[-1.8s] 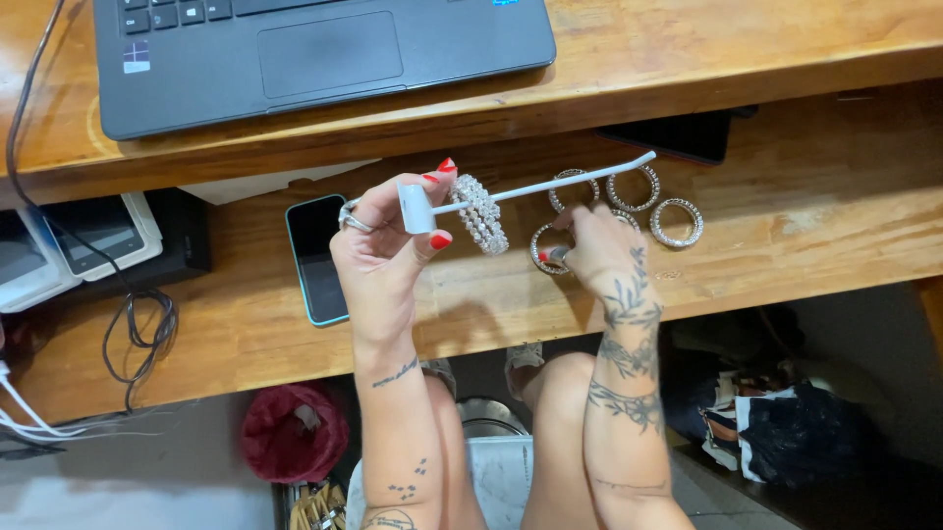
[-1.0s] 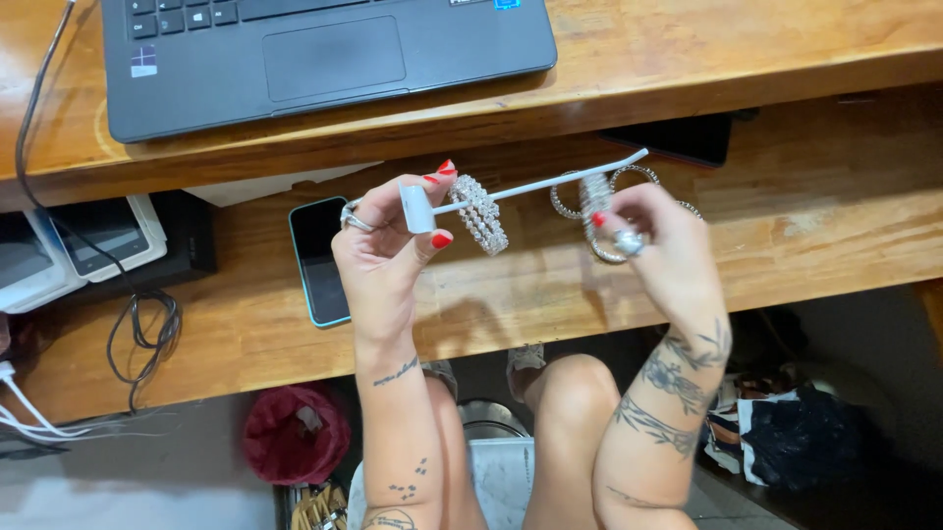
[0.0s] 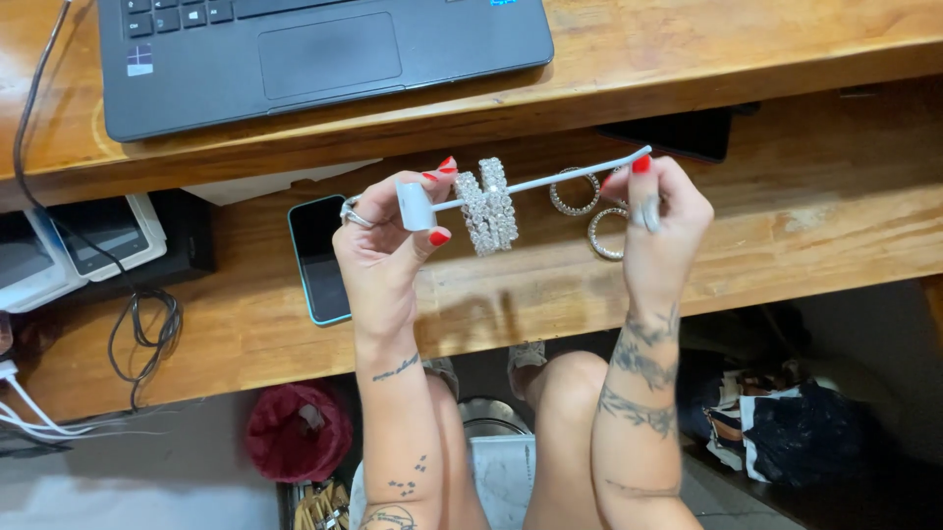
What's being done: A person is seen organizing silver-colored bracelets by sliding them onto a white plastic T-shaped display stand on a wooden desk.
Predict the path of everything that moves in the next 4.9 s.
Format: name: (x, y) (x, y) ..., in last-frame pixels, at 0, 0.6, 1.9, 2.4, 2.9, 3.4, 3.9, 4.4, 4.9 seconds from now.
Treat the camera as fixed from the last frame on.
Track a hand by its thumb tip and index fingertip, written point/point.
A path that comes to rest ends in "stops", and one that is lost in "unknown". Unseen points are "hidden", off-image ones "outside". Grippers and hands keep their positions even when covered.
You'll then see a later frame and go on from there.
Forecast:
white display hook rod: (523, 187) (521, 185) (515, 189) (517, 186) (528, 194) (509, 190) stops
silver rhinestone bracelet: (474, 213) (468, 206) (459, 213) (459, 210) (467, 215) (452, 213) stops
silver rhinestone bracelet: (498, 202) (491, 202) (480, 210) (479, 207) (489, 212) (471, 208) stops
silver rhinestone bracelet: (575, 191) (564, 204) (523, 197) (506, 198) (512, 208) (493, 202) stops
silver rhinestone bracelet: (613, 234) (613, 234) (613, 234) (606, 227) (673, 151) (522, 207) (511, 201) stops
silver rhinestone bracelet: (628, 181) (628, 181) (628, 181) (628, 181) (628, 181) (628, 181) (630, 177) (617, 168) (554, 171)
left hand: (455, 225)/(429, 179) (453, 222)/(427, 177) (447, 225)/(424, 179) (448, 226)/(421, 179) (445, 232)/(430, 189) (440, 229)/(416, 181) (438, 228)/(413, 182) (435, 227)/(407, 181) (428, 231)/(408, 186)
right hand: (633, 154)/(605, 184) (579, 190)/(588, 182) (599, 202)/(610, 191) (589, 222)/(602, 222) (638, 191)/(704, 189) (622, 203)/(658, 169) (611, 206)/(635, 174) (628, 193)/(632, 177) (567, 216)/(576, 204)

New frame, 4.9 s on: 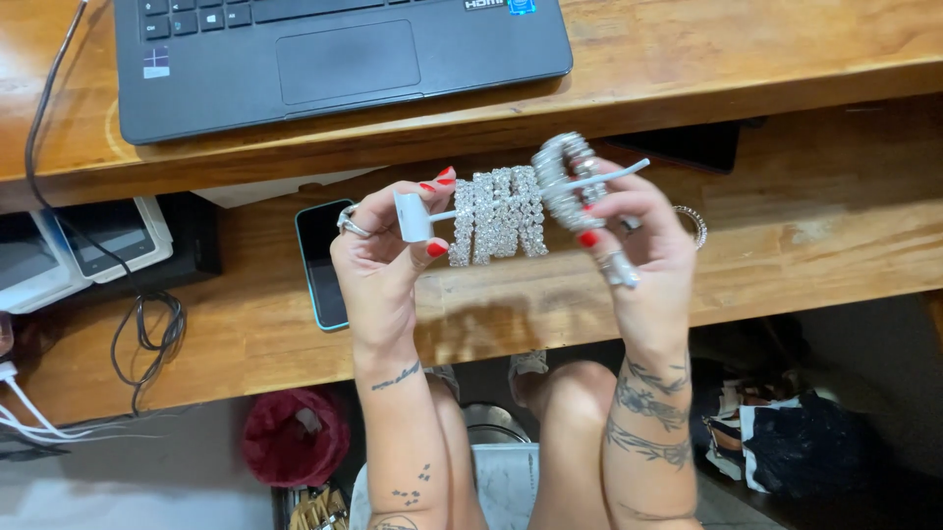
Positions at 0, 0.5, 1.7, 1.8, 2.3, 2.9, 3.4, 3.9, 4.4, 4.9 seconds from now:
white display hook rod: (522, 196) (514, 194) (541, 211) (542, 214) (538, 217) (529, 211) stops
silver rhinestone bracelet: (502, 213) (495, 212) (514, 224) (518, 227) (511, 227) (503, 223) stops
silver rhinestone bracelet: (570, 181) (543, 200) (561, 215) (563, 219) (560, 220) (550, 217) (548, 214) (545, 214) (545, 216) (559, 213)
silver rhinestone bracelet: (681, 230) (678, 229) (682, 210) (658, 216) (579, 219) (569, 212) (676, 192) (610, 198) (597, 205) (597, 205)
right hand: (582, 226)/(593, 215) (651, 215)/(689, 192) (692, 218)/(708, 217) (659, 226)/(685, 209) (584, 254)/(696, 151) (539, 259)/(577, 155) (622, 215)/(742, 151) (591, 222)/(633, 176) (580, 195)/(612, 142) (532, 261)/(580, 155)

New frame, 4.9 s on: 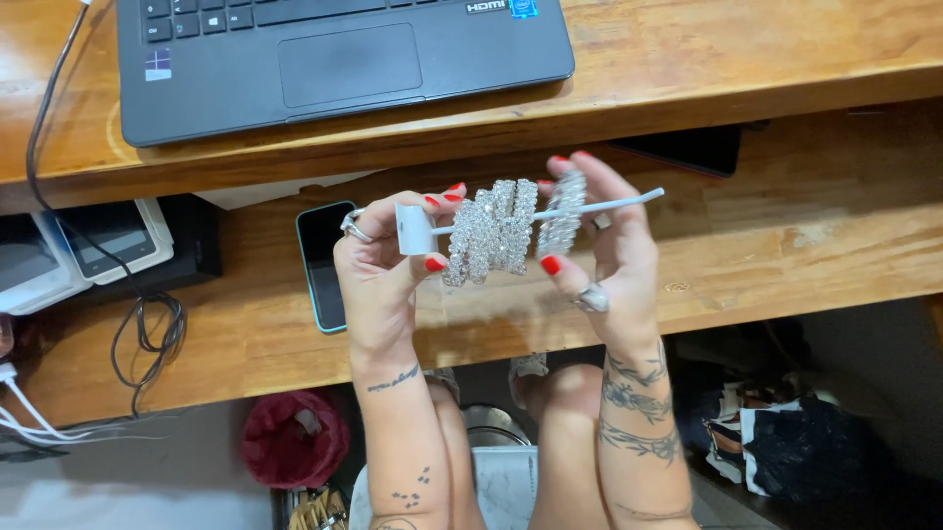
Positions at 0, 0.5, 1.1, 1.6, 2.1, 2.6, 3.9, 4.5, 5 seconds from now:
white display hook rod: (529, 218) (518, 205) (523, 206) (536, 215) (539, 222) (541, 220) (543, 223) (519, 201) (528, 204)
silver rhinestone bracelet: (501, 227) (492, 219) (496, 221) (506, 228) (507, 231) (509, 230) (600, 212) (576, 192) (492, 223)
silver rhinestone bracelet: (522, 225) (512, 217) (517, 220) (527, 227) (668, 207) (680, 200) (648, 214) stops
silver rhinestone bracelet: (561, 215) (696, 163) (615, 191) (544, 216) stops
left hand: (455, 255)/(432, 202) (436, 244)/(417, 198) (450, 244)/(427, 193) (458, 252)/(440, 202) (460, 257)/(443, 204) (463, 255)/(442, 206) (467, 255)/(449, 206) (449, 243)/(424, 191) (461, 244)/(432, 192)
right hand: (534, 262)/(582, 157) (664, 184)/(725, 131) (528, 239)/(540, 178) (511, 306)/(543, 162) (637, 277)/(679, 148) (653, 212)/(712, 181) (546, 268)/(604, 162) (548, 216)/(595, 157) (491, 251)/(510, 177)

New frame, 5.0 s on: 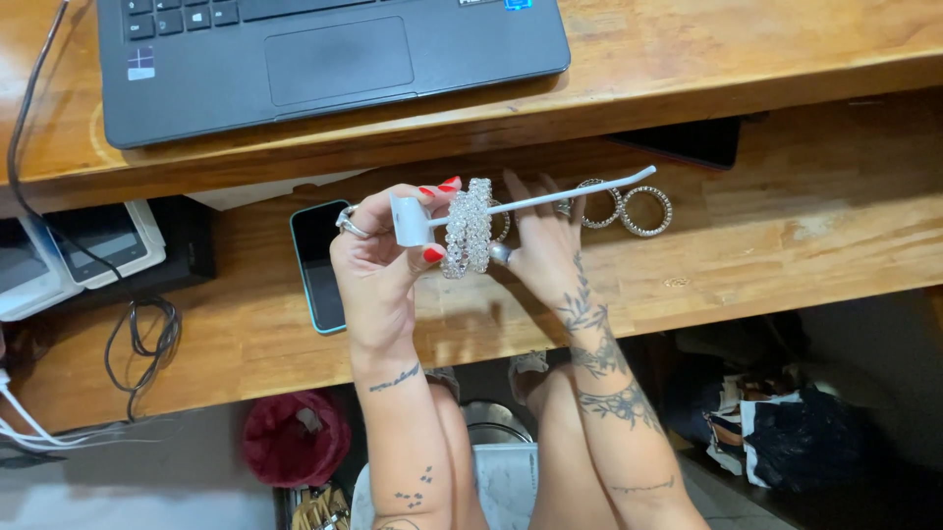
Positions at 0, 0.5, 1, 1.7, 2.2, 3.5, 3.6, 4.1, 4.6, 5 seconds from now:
white display hook rod: (523, 203) (543, 217) (519, 224) (505, 205) (550, 234) (487, 206) (487, 205) (491, 206) (474, 209) (520, 245)
silver rhinestone bracelet: (457, 234) (474, 240) (445, 252) (443, 238) (476, 255) (597, 265) (591, 263) stops
silver rhinestone bracelet: (479, 227) (501, 235) (677, 189) (524, 276) stops
silver rhinestone bracelet: (488, 221) (486, 222) (484, 224) (484, 224) (484, 224) (484, 224) (484, 224) (484, 224) (489, 221) (686, 221)
left hand: (455, 245)/(425, 192) (473, 256)/(451, 204) (432, 260)/(418, 213) (430, 249)/(408, 199) (473, 274)/(449, 220) (417, 245)/(395, 200) (415, 248)/(394, 200) (420, 245)/(398, 199) (401, 257)/(380, 207) (433, 278)/(418, 228)
right hand: (488, 249)/(506, 173) (464, 290)/(500, 176) (627, 205)/(769, 143) (513, 303)/(514, 249) (476, 340)/(501, 177) (596, 287)/(598, 231) (583, 284)/(593, 225) (479, 244)/(510, 224) (479, 251)/(503, 218) (673, 258)/(734, 229)

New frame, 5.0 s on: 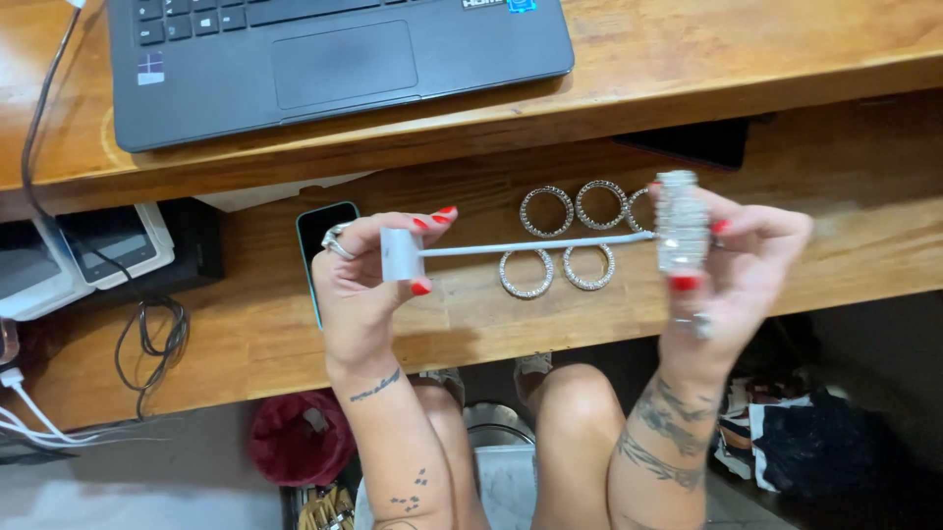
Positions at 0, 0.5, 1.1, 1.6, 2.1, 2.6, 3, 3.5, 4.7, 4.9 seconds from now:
white display hook rod: (519, 247) (529, 219) (516, 217) (506, 210) (532, 222) (506, 202) (504, 201) (505, 198) (503, 198) (511, 204)
silver rhinestone bracelet: (526, 271) (526, 271) (517, 261) (546, 213) (629, 187) (466, 226) stops
silver rhinestone bracelet: (679, 224) (461, 238) (450, 233) (438, 231) (457, 237) (436, 229) (435, 226) (429, 221) (438, 225) (440, 228)
silver rhinestone bracelet: (547, 211) (547, 211) (547, 211) (547, 211) (547, 211) (547, 211) (538, 203) (733, 152) (482, 213) (483, 218)
silver rhinestone bracelet: (601, 205) (601, 205) (601, 205) (601, 205) (601, 205) (601, 205) (601, 205) (601, 205) (597, 196) (654, 167)
left hand: (432, 280)/(417, 230) (455, 262)/(428, 209) (443, 258)/(414, 201) (433, 251)/(405, 198) (462, 260)/(439, 207) (424, 247)/(406, 197) (430, 246)/(405, 195) (416, 247)/(396, 197) (432, 246)/(406, 196) (438, 247)/(413, 199)
right hand: (671, 260)/(734, 231) (504, 273)/(524, 209) (514, 288)/(519, 227) (536, 238)/(566, 170) (627, 229)/(668, 131) (559, 196)/(584, 153) (536, 234)/(542, 200) (731, 188)/(751, 192) (594, 221)/(591, 204) (649, 196)/(664, 188)

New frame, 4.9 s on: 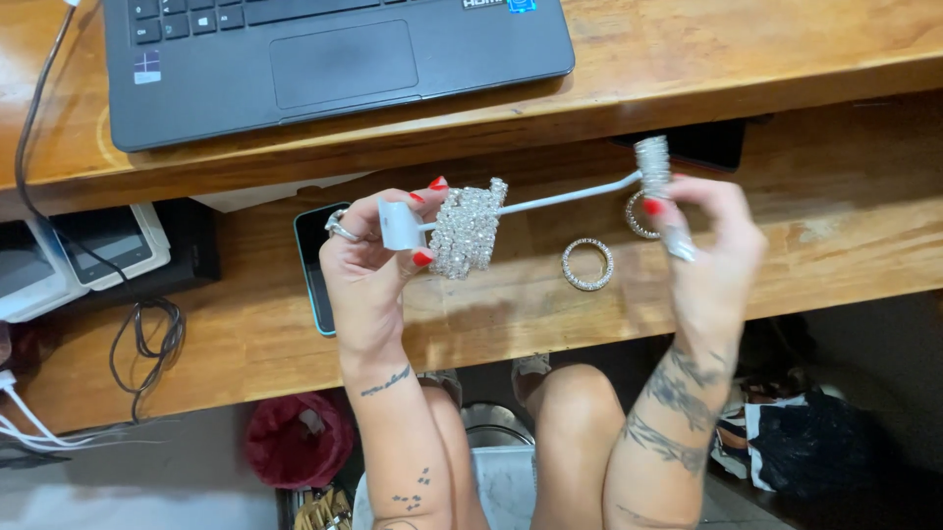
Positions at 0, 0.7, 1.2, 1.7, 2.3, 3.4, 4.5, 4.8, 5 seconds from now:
white display hook rod: (513, 208) (497, 201) (494, 200) (521, 217) (492, 195) (519, 224) (527, 236) stops
silver rhinestone bracelet: (586, 264) (586, 264) (586, 264) (586, 264) (584, 269) (565, 241) (640, 225) (779, 208) (633, 208)
silver rhinestone bracelet: (464, 231) (452, 226) (452, 225) (471, 236) (449, 223) (470, 240) (477, 247) stops
silver rhinestone bracelet: (445, 233) (430, 230) (431, 230) (453, 237) (428, 226) (450, 241) (456, 250) stops
silver rhinestone bracelet: (651, 213) (650, 217) (656, 206) (615, 196) (510, 201) (535, 231) (548, 237) stops
silver rhinestone bracelet: (488, 222) (474, 219) (471, 218) (492, 231) (467, 214) (489, 236) (495, 245) stops
silver rhinestone bracelet: (654, 171) (496, 209) (494, 209) (515, 226) (489, 205) (514, 233) (523, 243) stops
left hand: (439, 250)/(414, 202) (419, 247)/(396, 197) (416, 246)/(393, 197) (445, 257)/(422, 205) (415, 241)/(392, 194) (428, 256)/(415, 211) (443, 269)/(429, 221) (438, 268)/(427, 218) (453, 268)/(435, 214)
right hand: (648, 199)/(663, 192) (627, 211)/(642, 199) (648, 222)/(648, 203) (606, 236)/(652, 259) (559, 288)/(564, 233) (639, 259)/(743, 162) (607, 276)/(658, 167) (775, 220)/(813, 163) (598, 223)/(653, 197)

